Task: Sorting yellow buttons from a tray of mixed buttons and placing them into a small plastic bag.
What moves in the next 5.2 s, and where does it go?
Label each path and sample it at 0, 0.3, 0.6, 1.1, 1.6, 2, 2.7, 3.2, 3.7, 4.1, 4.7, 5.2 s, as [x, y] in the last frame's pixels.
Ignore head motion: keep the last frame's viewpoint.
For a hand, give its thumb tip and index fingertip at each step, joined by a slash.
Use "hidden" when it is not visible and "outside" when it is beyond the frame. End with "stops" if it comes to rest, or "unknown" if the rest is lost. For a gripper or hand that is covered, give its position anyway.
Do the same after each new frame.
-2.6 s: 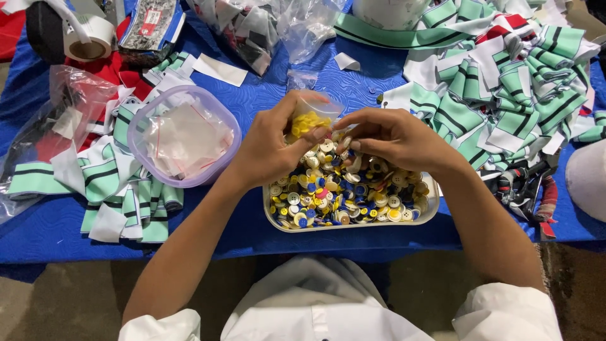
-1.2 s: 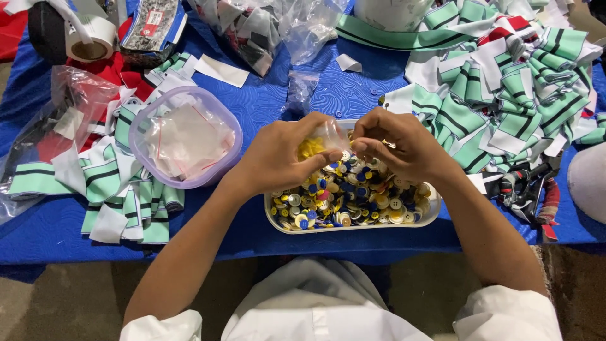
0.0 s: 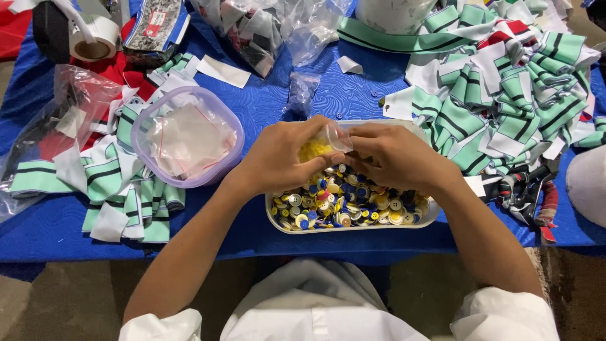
small clear plastic bag of yellow buttons: [324, 142] [322, 136] [327, 134] [328, 138] [320, 122] [320, 125] [327, 132] [323, 132] [327, 146] [327, 147] [316, 125] [324, 118]
left hand: [339, 161]/[340, 135] [331, 161]/[340, 117] [333, 160]/[338, 119] [338, 158]/[339, 130] [332, 141]/[334, 112] [331, 144]/[333, 112] [337, 149]/[338, 131] [334, 147]/[339, 119] [339, 164]/[339, 139] [339, 167]/[337, 142] [324, 153]/[332, 106] [328, 145]/[333, 102]
right hand: [348, 159]/[344, 152] [350, 164]/[337, 154] [352, 151]/[341, 144] [354, 148]/[349, 138] [366, 132]/[347, 125] [363, 139]/[345, 124] [374, 154]/[367, 151] [358, 156]/[356, 155] [359, 146]/[350, 145] [361, 145]/[350, 138] [324, 207]/[308, 183] [351, 166]/[336, 158]

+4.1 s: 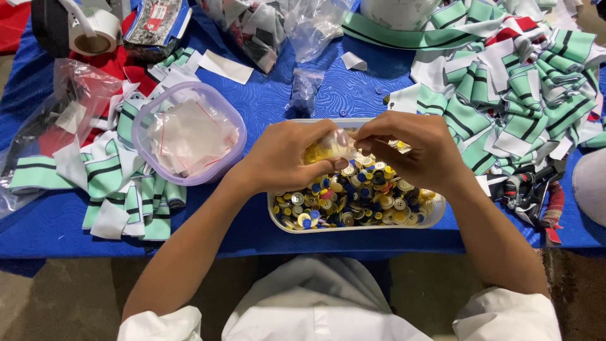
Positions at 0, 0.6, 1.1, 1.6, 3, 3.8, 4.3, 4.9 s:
small clear plastic bag of yellow buttons: [330, 146] [320, 123] [328, 116] [326, 123] stops
left hand: [343, 166]/[341, 141] [328, 152]/[336, 104] [332, 144]/[338, 99] [338, 149]/[338, 102] [333, 141]/[337, 93] stops
right hand: [366, 144]/[355, 137] [327, 207]/[311, 182] [355, 164]/[339, 157] [361, 151]/[342, 141] [361, 154]/[354, 157] [342, 174]/[330, 172] [344, 163]/[334, 159] [358, 136]/[340, 133]

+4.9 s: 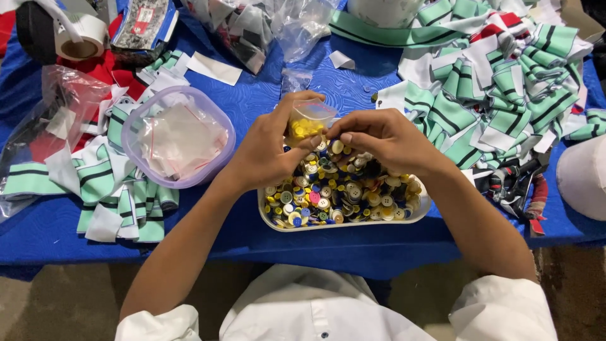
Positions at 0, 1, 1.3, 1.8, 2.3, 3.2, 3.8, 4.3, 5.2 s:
small clear plastic bag of yellow buttons: [310, 121] [310, 120] [311, 120] [315, 132] [313, 137] [302, 122] [304, 125] [301, 124] [310, 132]
left hand: [322, 143]/[322, 98] [321, 142]/[324, 96] [321, 142]/[324, 96] [330, 151]/[329, 117] [325, 153]/[332, 132] [319, 134]/[320, 122] [322, 134]/[323, 124] [320, 131]/[322, 119] [322, 142]/[324, 129]
right hand: [345, 136]/[327, 133] [331, 166]/[319, 168] [323, 176]/[319, 176] [345, 144]/[340, 136] [345, 132]/[339, 127] [317, 169]/[313, 164] [311, 199]/[302, 188] [326, 176]/[314, 171] [346, 141]/[336, 142]

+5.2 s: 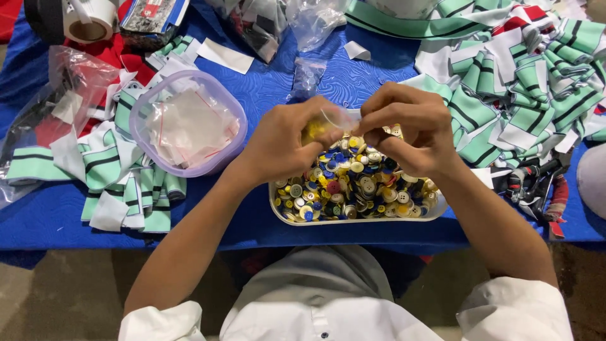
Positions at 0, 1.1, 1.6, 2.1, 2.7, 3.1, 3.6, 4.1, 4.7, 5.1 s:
small clear plastic bag of yellow buttons: [327, 123] [325, 130] [329, 128] [330, 127] [331, 120] [332, 123] [320, 99] [324, 105] [325, 106] [315, 97]
left hand: [339, 134]/[341, 121] [344, 147]/[345, 126] [343, 153]/[344, 127] [343, 151]/[345, 118] [332, 138]/[335, 122] [342, 143]/[335, 126] [333, 124]/[324, 107] [335, 123]/[328, 108] [339, 125]/[335, 83] [329, 114]/[323, 81]
right hand: [365, 133]/[355, 134] [345, 125]/[340, 122] [352, 118]/[342, 120] [353, 120]/[344, 116] [355, 117]/[346, 114] [356, 114]/[347, 112] [347, 152]/[338, 154] [337, 182]/[321, 184] [334, 177]/[328, 173] [343, 150]/[338, 145]

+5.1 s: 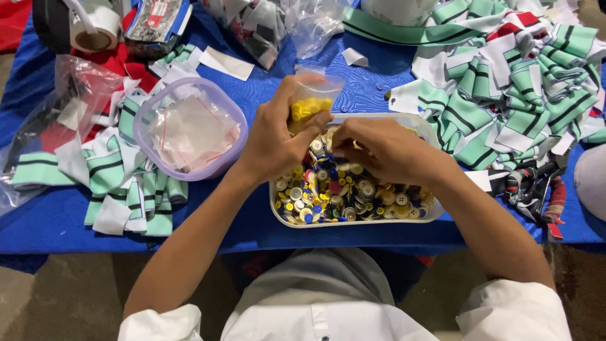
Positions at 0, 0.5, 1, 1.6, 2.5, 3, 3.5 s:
small clear plastic bag of yellow buttons: [313, 101] [313, 106] [327, 127] [327, 123] [330, 120] [313, 104] [321, 110]
left hand: [328, 118]/[321, 86] [330, 116]/[327, 92] [341, 145]/[336, 122] [338, 139]/[329, 127] [336, 138]/[329, 127] [326, 116]/[321, 101] [333, 126]/[326, 109]
right hand: [342, 154]/[337, 148] [357, 120]/[343, 111] [355, 114]/[353, 106] [348, 123]/[345, 117] [354, 116]/[360, 112] [341, 145]/[334, 145] [329, 200]/[323, 190]

